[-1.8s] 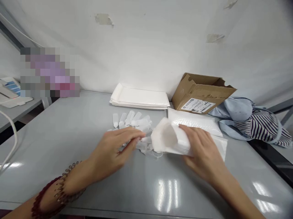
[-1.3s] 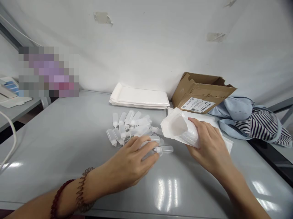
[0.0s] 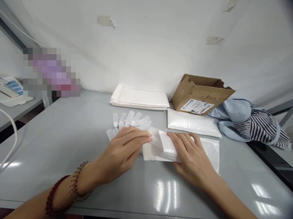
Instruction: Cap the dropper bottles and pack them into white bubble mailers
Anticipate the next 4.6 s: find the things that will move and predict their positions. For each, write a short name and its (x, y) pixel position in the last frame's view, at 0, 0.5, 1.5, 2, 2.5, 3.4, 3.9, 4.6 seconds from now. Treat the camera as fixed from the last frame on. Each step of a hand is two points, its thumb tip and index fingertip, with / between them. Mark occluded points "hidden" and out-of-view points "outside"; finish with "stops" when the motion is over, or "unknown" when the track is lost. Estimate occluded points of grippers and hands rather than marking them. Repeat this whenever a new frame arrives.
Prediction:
white bubble mailer: (182, 149) (182, 153) (168, 161) (177, 154) (192, 168) (205, 118) (196, 121) (196, 120)
left hand: (141, 142)/(154, 140) (147, 156)/(161, 153) (147, 145)/(143, 160) (147, 154)/(157, 153) (148, 160)/(161, 161) (155, 155)/(160, 144) (149, 156)/(160, 146) (146, 164)/(158, 154)
right hand: (180, 151)/(167, 135) (175, 153)/(165, 136) (170, 163)/(160, 147) (175, 162)/(158, 146) unknown

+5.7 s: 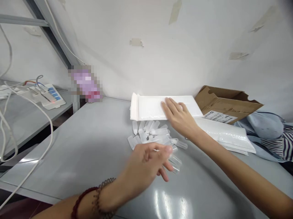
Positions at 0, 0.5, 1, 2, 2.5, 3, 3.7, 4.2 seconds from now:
white bubble mailer: (165, 108) (195, 147) (204, 177) (208, 156) (205, 166) (206, 168) (207, 157) (208, 168)
translucent dropper bottle: hidden hidden hidden (166, 148) (176, 150) (177, 156) hidden hidden
translucent dropper bottle: hidden hidden hidden hidden hidden hidden (155, 161) (168, 169)
left hand: (172, 147)/(172, 157) (171, 158)/(172, 166) (176, 179)/(172, 183) (166, 152)/(167, 145) (169, 153)/(178, 147) (173, 162)/(183, 164) (151, 166)/(144, 171) (159, 178)/(159, 174)
right hand: (170, 113)/(162, 104) (197, 157)/(196, 136) (197, 181)/(190, 155) (204, 161)/(196, 143) (199, 169)/(189, 150) (198, 172)/(188, 152) (202, 164)/(197, 144) (197, 169)/(188, 151)

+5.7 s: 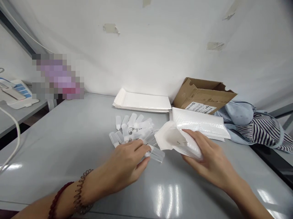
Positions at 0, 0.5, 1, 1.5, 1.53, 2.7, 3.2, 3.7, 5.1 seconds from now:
white bubble mailer: (185, 143) (183, 149) (185, 142) (183, 157) (183, 157) (183, 160) (181, 171) (179, 162) (198, 158)
translucent dropper bottle: (157, 152) (150, 155) (142, 134) (154, 157) (156, 158) hidden hidden hidden hidden
translucent dropper bottle: (155, 158) (153, 167) (145, 166) hidden hidden hidden hidden hidden hidden
left hand: (147, 155)/(151, 154) (143, 167)/(149, 164) (144, 138)/(144, 135) (153, 163)/(158, 155) (152, 163)/(158, 156) (147, 160)/(144, 167) (150, 185)/(167, 189) (153, 157)/(145, 169) (155, 157)/(150, 174)
right hand: (185, 151)/(182, 132) (184, 154)/(179, 135) (185, 150)/(182, 131) (175, 161)/(166, 143) (175, 161)/(166, 143) (171, 164)/(162, 148) (167, 180)/(158, 157) (179, 170)/(168, 142) (168, 185)/(156, 177)

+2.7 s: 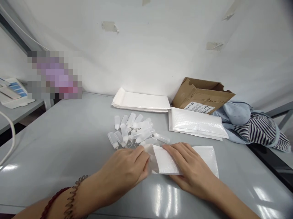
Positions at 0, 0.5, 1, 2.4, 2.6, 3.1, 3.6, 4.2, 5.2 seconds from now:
white bubble mailer: (182, 160) (182, 170) (180, 163) (200, 160) (188, 160) (217, 127) (203, 118) (204, 117) (203, 119)
left hand: (147, 160)/(144, 167) (149, 185)/(167, 189) (153, 157)/(145, 170) (155, 158)/(150, 174) (158, 158)/(159, 170) (159, 157)/(164, 152) (157, 161)/(163, 156) (158, 165)/(163, 161) (157, 170)/(164, 163)
right hand: (171, 164)/(162, 148) (166, 180)/(157, 157) (178, 170)/(167, 142) (167, 185)/(155, 178) (172, 182)/(154, 168) (195, 137)/(181, 134) (193, 121)/(183, 113) (201, 122)/(186, 117) (171, 130)/(180, 127)

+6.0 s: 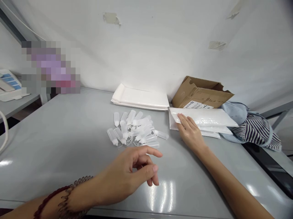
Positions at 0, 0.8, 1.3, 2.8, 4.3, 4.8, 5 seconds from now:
white bubble mailer: (141, 97) (141, 97) (141, 97) (139, 95) (174, 153) (182, 167) (191, 151)
left hand: (157, 166)/(162, 159) (156, 169)/(162, 158) (154, 163)/(159, 156) (151, 159)/(156, 149) unknown
right hand: (181, 124)/(174, 122) (170, 127)/(177, 113) (150, 105)/(148, 101) (148, 108)/(148, 102) (160, 162)/(162, 137) (162, 168)/(156, 142) (176, 152)/(168, 135)

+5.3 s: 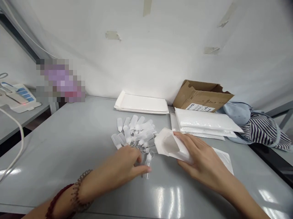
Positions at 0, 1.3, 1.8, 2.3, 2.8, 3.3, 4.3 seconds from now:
white bubble mailer: (192, 153) (184, 168) (184, 169) (189, 155) (187, 160) (185, 166) (194, 146)
translucent dropper bottle: hidden hidden hidden (139, 138) (148, 140) (155, 155) hidden
left hand: (150, 167)/(140, 168) (150, 164)/(152, 173) (151, 170)/(158, 177) (139, 142)/(140, 138) (147, 146)/(149, 138) (153, 159)/(157, 163) (151, 160)/(155, 156)
right hand: (183, 155)/(173, 135) (167, 171)/(158, 145) (168, 174)/(158, 147) (177, 156)/(173, 131) (173, 160)/(166, 135) (171, 168)/(161, 141) (182, 148)/(184, 124)

